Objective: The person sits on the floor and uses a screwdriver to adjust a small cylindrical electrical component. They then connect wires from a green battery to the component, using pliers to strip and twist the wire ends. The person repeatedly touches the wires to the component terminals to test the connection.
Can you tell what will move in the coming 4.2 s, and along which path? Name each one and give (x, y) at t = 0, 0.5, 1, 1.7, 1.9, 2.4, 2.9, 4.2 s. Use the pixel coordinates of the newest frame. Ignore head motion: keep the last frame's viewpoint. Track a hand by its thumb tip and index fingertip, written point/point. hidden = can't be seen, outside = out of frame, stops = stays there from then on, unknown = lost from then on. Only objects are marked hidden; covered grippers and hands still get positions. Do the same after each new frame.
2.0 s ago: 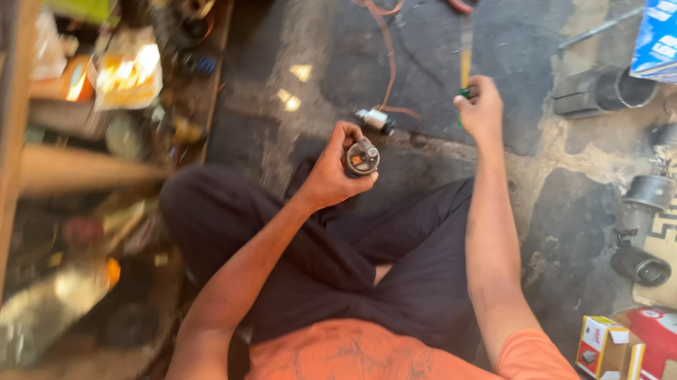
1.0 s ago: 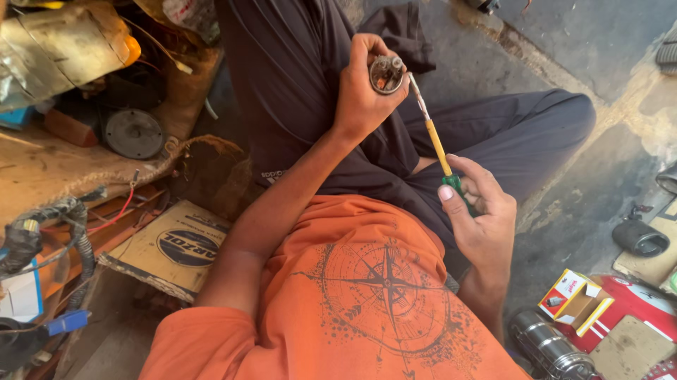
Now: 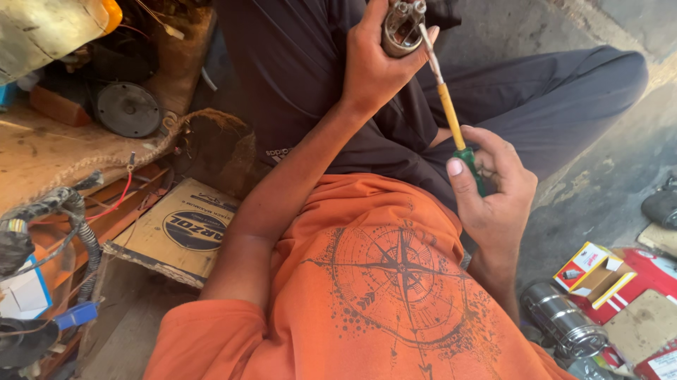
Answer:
grey cylindrical solenoid with open end: (403, 27) (511, 175) (520, 12) outside outside outside outside outside
green-handled screwdriver: (452, 118) (516, 80) (420, 134) (533, 33) stops
left hand: (438, 32)/(415, 7) (525, 213)/(532, 149) (552, 48)/(554, 10) unknown
right hand: (454, 162)/(472, 134) (471, 108)/(479, 94) (426, 139)/(435, 123) outside outside outside (648, 99)/outside (622, 151)/outside

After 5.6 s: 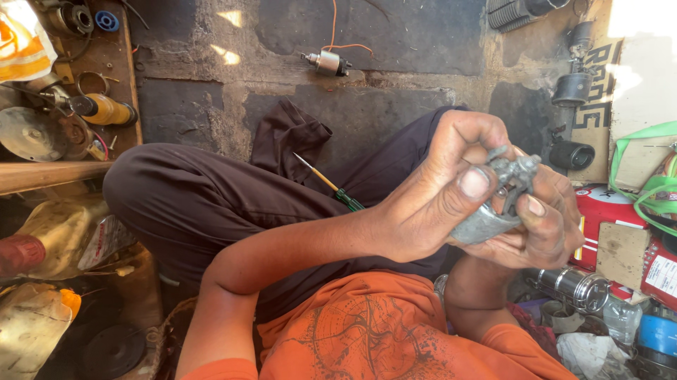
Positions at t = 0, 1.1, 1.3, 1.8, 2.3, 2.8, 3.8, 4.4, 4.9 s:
grey cylindrical solenoid with open end: (496, 203) (489, 226) (492, 230) (490, 258) (439, 120) (437, 149) (417, 162) (496, 126) (500, 137)
left hand: (474, 180)/(492, 155) (538, 300)/(516, 202) (524, 289)/(502, 198) (522, 322)/(505, 233) (488, 166)/(433, 87) (477, 204)/(424, 112) (513, 144)/outside (504, 167)/(632, 77) (517, 186)/(564, 143)
right hand: (452, 194)/(532, 187) (535, 226)/(543, 184) (537, 237)/(545, 203) (488, 244)/(493, 223) (412, 152)/(474, 114) (418, 180)/(475, 142) (403, 236)/(453, 141) (452, 195)/(522, 121) (480, 210)/(527, 110)

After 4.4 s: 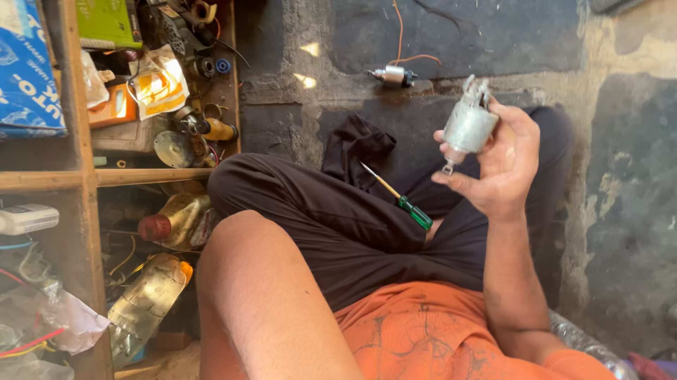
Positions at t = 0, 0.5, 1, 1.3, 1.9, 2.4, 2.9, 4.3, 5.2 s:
grey cylindrical solenoid with open end: (469, 125) (467, 134) (433, 142) (400, 147) (408, 168) (419, 165) (406, 182) (409, 200) (400, 192)
left hand: (330, 134)/(307, 74) (369, 151)/(350, 114) (444, 71)/(458, 105) (352, 79)/(405, 121) (354, 118)/(404, 154) (372, 112)/(412, 150) (377, 132)/(401, 156) (358, 144)/(396, 175) (350, 141)/(389, 171)
right hand: (438, 190)/(496, 118) (452, 199)/(499, 107) (509, 209)/(461, 117) (528, 197)/(418, 142) (562, 233)/(436, 165) (567, 230)/(449, 166) (580, 291)/(458, 195) (607, 322)/(485, 235) (602, 308)/(470, 207)

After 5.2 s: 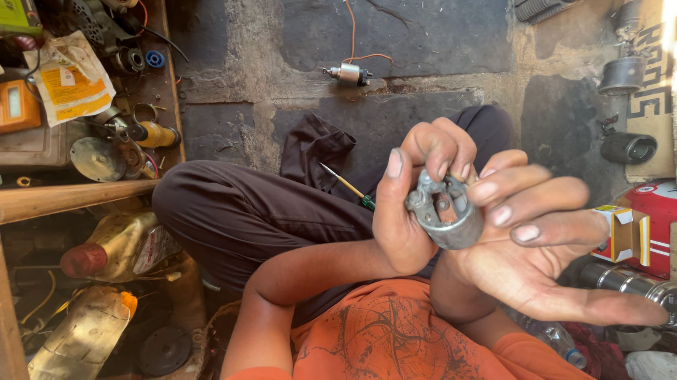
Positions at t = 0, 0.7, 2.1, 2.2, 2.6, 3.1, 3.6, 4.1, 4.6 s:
grey cylindrical solenoid with open end: (446, 212) (434, 218) (298, 114) (302, 115) (318, 126) (324, 129) (321, 130) (320, 127) (336, 131)
green battery: hidden hidden hidden hidden hidden hidden hidden (323, 33) (341, 45)
knotted orange wires: (352, 34) (352, 34) (361, 13) (372, 15) (411, 24) (470, 97) (489, 97) (458, 113) (454, 164)
silver solenoid with black cap: (349, 74) (349, 74) (349, 74) (349, 74) (349, 74) (349, 74) (349, 74) (349, 74) (396, 116)
left hand: (393, 155)/(437, 189) (369, 152)/(423, 197) (327, 127)/(285, 99) (332, 127)/(292, 93) (348, 132)/(330, 115) (354, 136)/(337, 123) (350, 132)/(330, 104) (344, 134)/(339, 117) (355, 136)/(351, 115)
right hand: (657, 329)/(535, 233) (614, 358)/(508, 240) (372, 64)/(355, 46) (374, 74)/(363, 67) (413, 74)/(415, 77) (649, 185)/(557, 203) (667, 229)/(636, 232) (656, 241)/(638, 239) (564, 114)/(558, 112)

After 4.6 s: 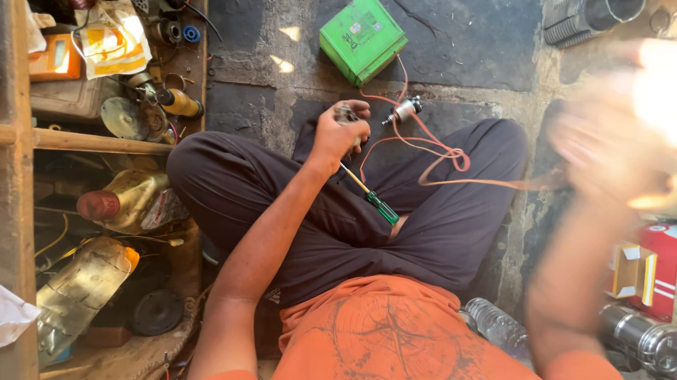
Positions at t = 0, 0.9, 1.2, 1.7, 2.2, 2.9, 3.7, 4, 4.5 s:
grey cylindrical solenoid with open end: (347, 121) (351, 109) (346, 105) (316, 93) (377, 148) (417, 74) (391, 89) (401, 93) (405, 94)
green battery: (362, 40) (352, 33) (344, 33) (352, 5) stops
knotted orange wires: (450, 155) (410, 162) (408, 158) (385, 109) (397, 108) (441, 115) (430, 113) (430, 108) (435, 99)
silver solenoid with black cap: (404, 110) (414, 140) stops
left hand: (365, 129)/(364, 108) (366, 98)/(361, 100) (357, 91)/(347, 91) (328, 79)/(321, 70) (380, 160)/(385, 150) (441, 96)/(447, 72) (408, 109)/(389, 57) (419, 115)/(405, 63) (404, 86)/(423, 59)
right hand: (566, 120)/(562, 119) (388, 65)/(388, 77) (392, 46)/(386, 60) (457, 9)/(448, 8) (589, 92)/(570, 81) (472, 126)/(470, 108) (462, 131)/(469, 120) (452, 137)/(463, 125) (455, 135)/(459, 123)

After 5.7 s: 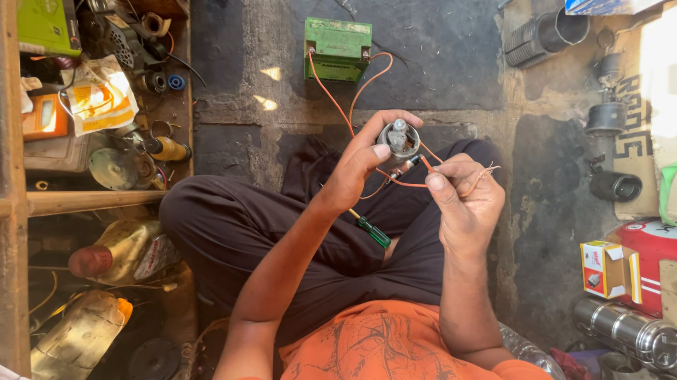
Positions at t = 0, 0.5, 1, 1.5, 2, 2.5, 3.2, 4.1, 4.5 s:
grey cylindrical solenoid with open end: (399, 141) (416, 151) (404, 159) (407, 165) (409, 168) (407, 171) (406, 171) (405, 167) (409, 163)
knotted orange wires: (365, 148) (355, 161) (351, 134) (355, 144) (356, 150) (357, 151) (353, 154) stops
left hand: (389, 154)/(413, 126) (414, 168)/(416, 127) (407, 181)/(408, 135) (410, 186)/(413, 140) (414, 185)/(421, 144) (411, 192)/(419, 149) (410, 194)/(418, 146) (418, 189)/(416, 142) (419, 178)/(422, 147)
right hand: (433, 179)/(441, 172) (435, 178)/(439, 173) (437, 186)/(437, 185) (431, 184)/(433, 181) (427, 186)/(430, 183) (424, 193)/(424, 192) (428, 195)/(429, 188) (427, 189)/(426, 185) (421, 191)/(425, 181)

